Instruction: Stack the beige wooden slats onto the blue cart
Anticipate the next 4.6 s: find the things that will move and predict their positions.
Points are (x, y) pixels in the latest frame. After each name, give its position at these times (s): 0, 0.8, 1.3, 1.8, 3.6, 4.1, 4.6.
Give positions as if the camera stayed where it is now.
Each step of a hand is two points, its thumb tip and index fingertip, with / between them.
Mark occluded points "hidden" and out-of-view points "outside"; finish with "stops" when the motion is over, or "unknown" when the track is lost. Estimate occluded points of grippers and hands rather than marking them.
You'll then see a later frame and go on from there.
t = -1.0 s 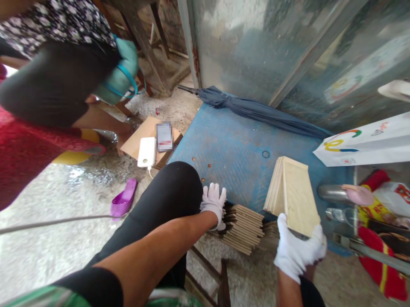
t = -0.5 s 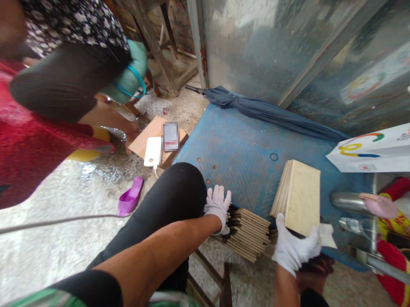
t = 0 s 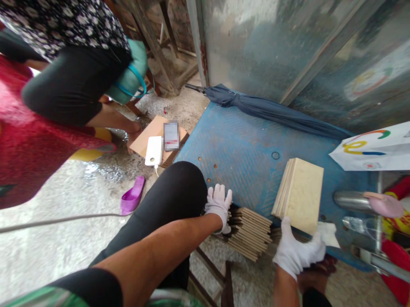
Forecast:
beige wooden slat: hidden hidden hidden hidden hidden (347, 257) (318, 227)
right hand: (284, 218)/(314, 227) (285, 185)/(316, 191) (292, 186)/(319, 192) unknown

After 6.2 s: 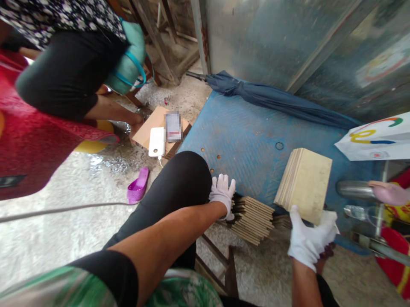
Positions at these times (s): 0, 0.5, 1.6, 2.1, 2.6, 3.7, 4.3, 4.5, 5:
beige wooden slat: hidden hidden (301, 257) hidden hidden (312, 182) (312, 185) (312, 183) (311, 180)
right hand: (292, 207)/(321, 212) (279, 223)/(313, 233) (307, 244)/(352, 270) unknown

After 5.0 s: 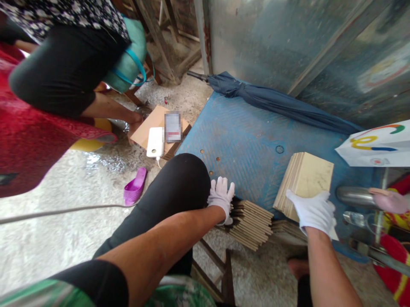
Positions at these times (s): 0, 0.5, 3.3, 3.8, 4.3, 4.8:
beige wooden slat: hidden hidden (349, 270) (338, 219) (321, 197) (319, 194)
right hand: (287, 191)/(324, 194) (322, 217)/(343, 223) (339, 294)/(397, 304) (305, 233)/(345, 242) (291, 215)/(321, 221) (290, 212)/(319, 220)

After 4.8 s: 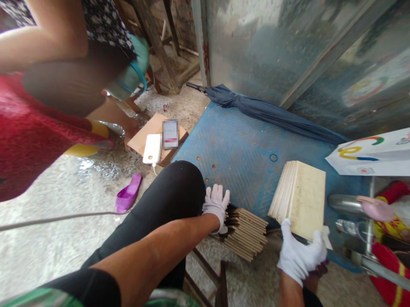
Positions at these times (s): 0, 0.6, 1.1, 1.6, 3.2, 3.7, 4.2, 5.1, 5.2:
beige wooden slat: hidden hidden hidden hidden hidden (338, 263) (316, 215) (308, 203) (308, 202)
right hand: (285, 220)/(314, 228) (310, 250)/(317, 253) (272, 235)/(313, 249) (270, 229)/(316, 246) unknown

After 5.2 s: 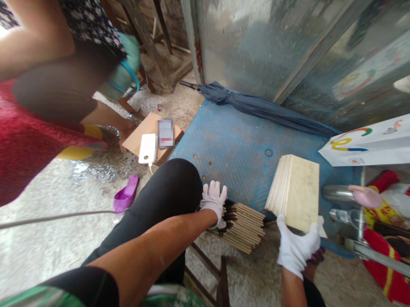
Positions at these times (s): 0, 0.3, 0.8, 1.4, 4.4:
right hand: (280, 215)/(306, 217) (279, 214)/(304, 217) (291, 235)/(312, 241) (272, 220)/(302, 229) (317, 242)/(312, 230)

